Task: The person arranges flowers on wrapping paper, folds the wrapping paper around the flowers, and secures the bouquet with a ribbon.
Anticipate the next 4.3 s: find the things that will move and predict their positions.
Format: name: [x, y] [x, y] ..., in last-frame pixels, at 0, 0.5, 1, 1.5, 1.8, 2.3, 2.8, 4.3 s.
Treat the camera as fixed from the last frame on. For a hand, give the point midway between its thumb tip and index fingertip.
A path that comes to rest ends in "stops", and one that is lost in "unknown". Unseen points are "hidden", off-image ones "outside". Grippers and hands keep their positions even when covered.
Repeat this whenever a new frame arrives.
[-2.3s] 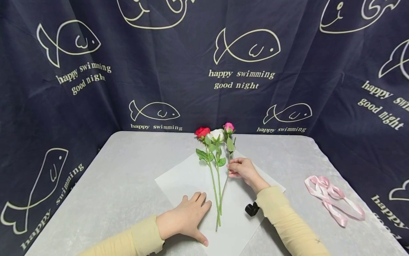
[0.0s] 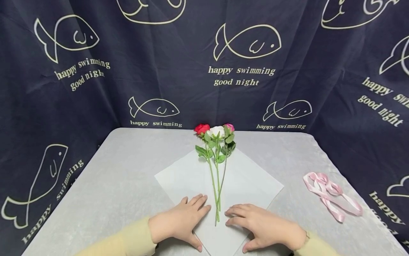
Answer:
left hand: [211, 228] [210, 233] [206, 221] [212, 222] [218, 230] [208, 233] [199, 229] [210, 217]
right hand: [238, 239] [240, 229] [243, 220] [234, 223] [234, 229] [239, 236] [249, 232] [224, 226]

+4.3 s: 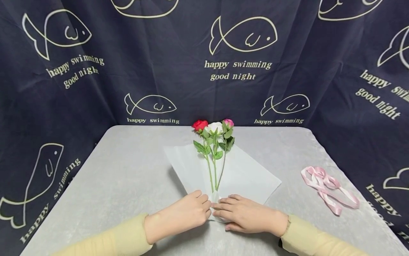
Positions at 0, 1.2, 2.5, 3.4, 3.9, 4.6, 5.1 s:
white wrapping paper: [219, 182] [217, 183] [218, 182] [229, 180] stops
left hand: [208, 213] [208, 224] [213, 223] [223, 222] [221, 223] [214, 227] [215, 206]
right hand: [222, 221] [222, 223] [224, 223] [235, 223] [244, 217] [231, 225] [230, 225]

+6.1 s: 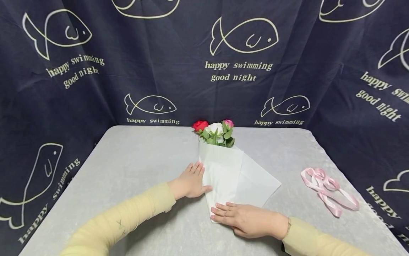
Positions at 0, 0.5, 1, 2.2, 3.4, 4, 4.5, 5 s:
left hand: [212, 178] [208, 164] [205, 151] [224, 180] [223, 168] [226, 179] [224, 181] [227, 188]

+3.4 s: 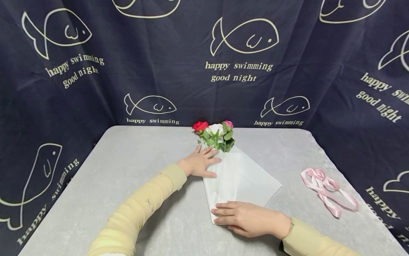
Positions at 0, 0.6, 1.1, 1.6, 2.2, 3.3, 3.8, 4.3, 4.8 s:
left hand: [223, 168] [226, 180] [224, 182] [227, 189] [223, 201] stops
right hand: [225, 226] [227, 228] [229, 226] [230, 228] [236, 225] [283, 183] [283, 181] [281, 169] [271, 155]

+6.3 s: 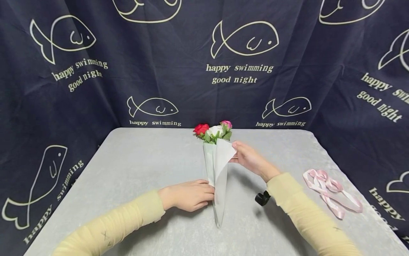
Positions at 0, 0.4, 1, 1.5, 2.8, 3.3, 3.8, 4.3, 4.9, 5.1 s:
white wrapping paper: [217, 176] [217, 176] [216, 178] [217, 178] [212, 178] [212, 177] [209, 176] stops
left hand: [214, 203] [213, 203] [213, 203] [209, 213] [220, 225] [217, 225] [217, 226] stops
right hand: [235, 147] [230, 149] [224, 154] [224, 156] [223, 155] [232, 145] [230, 143] [229, 142] [221, 172] [220, 174]

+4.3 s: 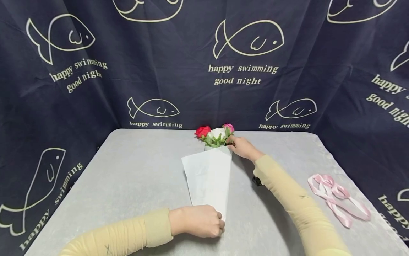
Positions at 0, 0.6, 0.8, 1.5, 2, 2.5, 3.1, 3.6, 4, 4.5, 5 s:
left hand: [220, 235] [221, 235] [222, 235] [227, 232] stops
right hand: [231, 145] [223, 176] [221, 178] [221, 179] [223, 180] [230, 202] [233, 182] [234, 170] [236, 158] [235, 157] [235, 163]

